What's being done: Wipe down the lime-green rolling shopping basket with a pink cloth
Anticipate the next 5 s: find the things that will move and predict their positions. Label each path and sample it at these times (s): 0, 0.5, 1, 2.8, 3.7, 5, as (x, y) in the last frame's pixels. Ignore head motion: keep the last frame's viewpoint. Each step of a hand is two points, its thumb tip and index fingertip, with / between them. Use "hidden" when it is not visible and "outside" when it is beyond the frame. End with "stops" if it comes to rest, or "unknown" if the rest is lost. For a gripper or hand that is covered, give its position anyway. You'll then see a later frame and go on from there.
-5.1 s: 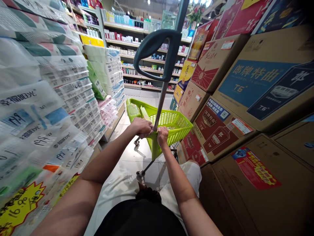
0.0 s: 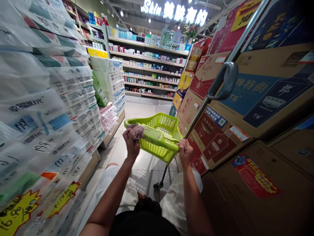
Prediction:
pink cloth: hidden hidden hidden (123, 124) (151, 122) (172, 140)
right hand: (181, 142)/(176, 147) (176, 141)/(172, 147) (186, 142)/(182, 147) (185, 142)/(179, 148) (177, 140)/(173, 147) (185, 147)/(183, 139)

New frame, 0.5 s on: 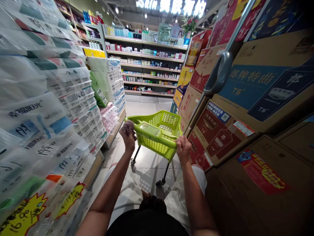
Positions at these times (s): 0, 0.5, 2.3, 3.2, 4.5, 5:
pink cloth: hidden hidden (123, 125) (152, 122) (174, 139) (172, 127)
right hand: (178, 140)/(175, 146) (189, 141)/(185, 146) (188, 140)/(182, 147) (179, 139)/(176, 145) (188, 146)/(185, 137) (187, 147)/(186, 137)

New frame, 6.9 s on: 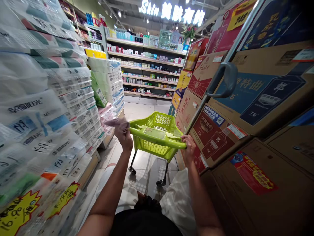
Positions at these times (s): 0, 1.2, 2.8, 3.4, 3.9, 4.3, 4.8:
lime-green rolling shopping basket: (155, 134) (160, 130) (151, 132) (153, 132) (153, 132) (154, 132) (151, 130)
pink cloth: (117, 124) (157, 135) hidden (158, 141) (157, 139) (160, 140) (153, 132)
left hand: (128, 127)/(127, 127) (160, 137)/(154, 139) unknown
right hand: (187, 141)/(183, 145) (176, 133)/(172, 130) (175, 131)/(169, 129) (180, 133)/(173, 130) (174, 138)/(168, 139) (174, 136)/(169, 140) (170, 134)/(167, 137)

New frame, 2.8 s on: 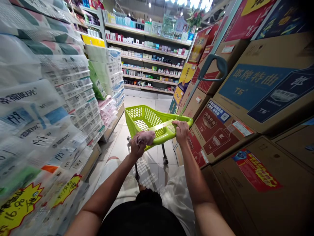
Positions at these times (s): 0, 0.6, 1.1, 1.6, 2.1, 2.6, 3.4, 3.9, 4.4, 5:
pink cloth: hidden (161, 136) (160, 134) (162, 136) (155, 127) (146, 122) (152, 125) (141, 122) (138, 124) (145, 124)
right hand: (178, 126)/(172, 124) (183, 128)/(176, 126) (177, 133)/(171, 134) (176, 132)/(172, 135) (173, 129)/(169, 132) stops

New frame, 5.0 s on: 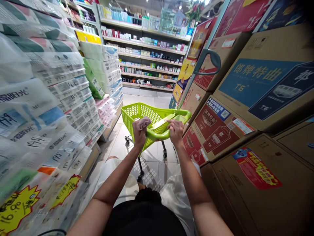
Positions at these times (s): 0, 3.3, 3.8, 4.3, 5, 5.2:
pink cloth: (143, 123) hidden hidden (136, 141) (142, 129) (144, 126)
right hand: (171, 126)/(167, 130) (171, 131)/(167, 133) (173, 129)/(169, 132) (177, 134)/(172, 138) (165, 143)/(163, 141) (167, 142)/(166, 138)

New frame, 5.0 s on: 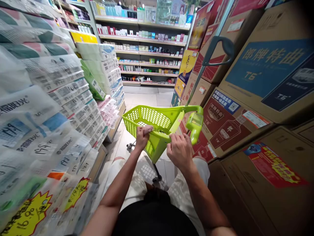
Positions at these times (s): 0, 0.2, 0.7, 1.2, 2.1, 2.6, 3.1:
lime-green rolling shopping basket: (156, 128) (155, 125) (156, 122) (153, 121) (152, 120) (153, 121) (155, 120)
pink cloth: (146, 130) (147, 126) (146, 124) (142, 126) (121, 116) hidden hidden
right hand: (171, 143)/(168, 141) (173, 141)/(171, 138) (167, 135)/(166, 133) (155, 133)/(155, 131) (151, 131)/(151, 130) (154, 131)/(151, 128) (161, 131)/(159, 129)

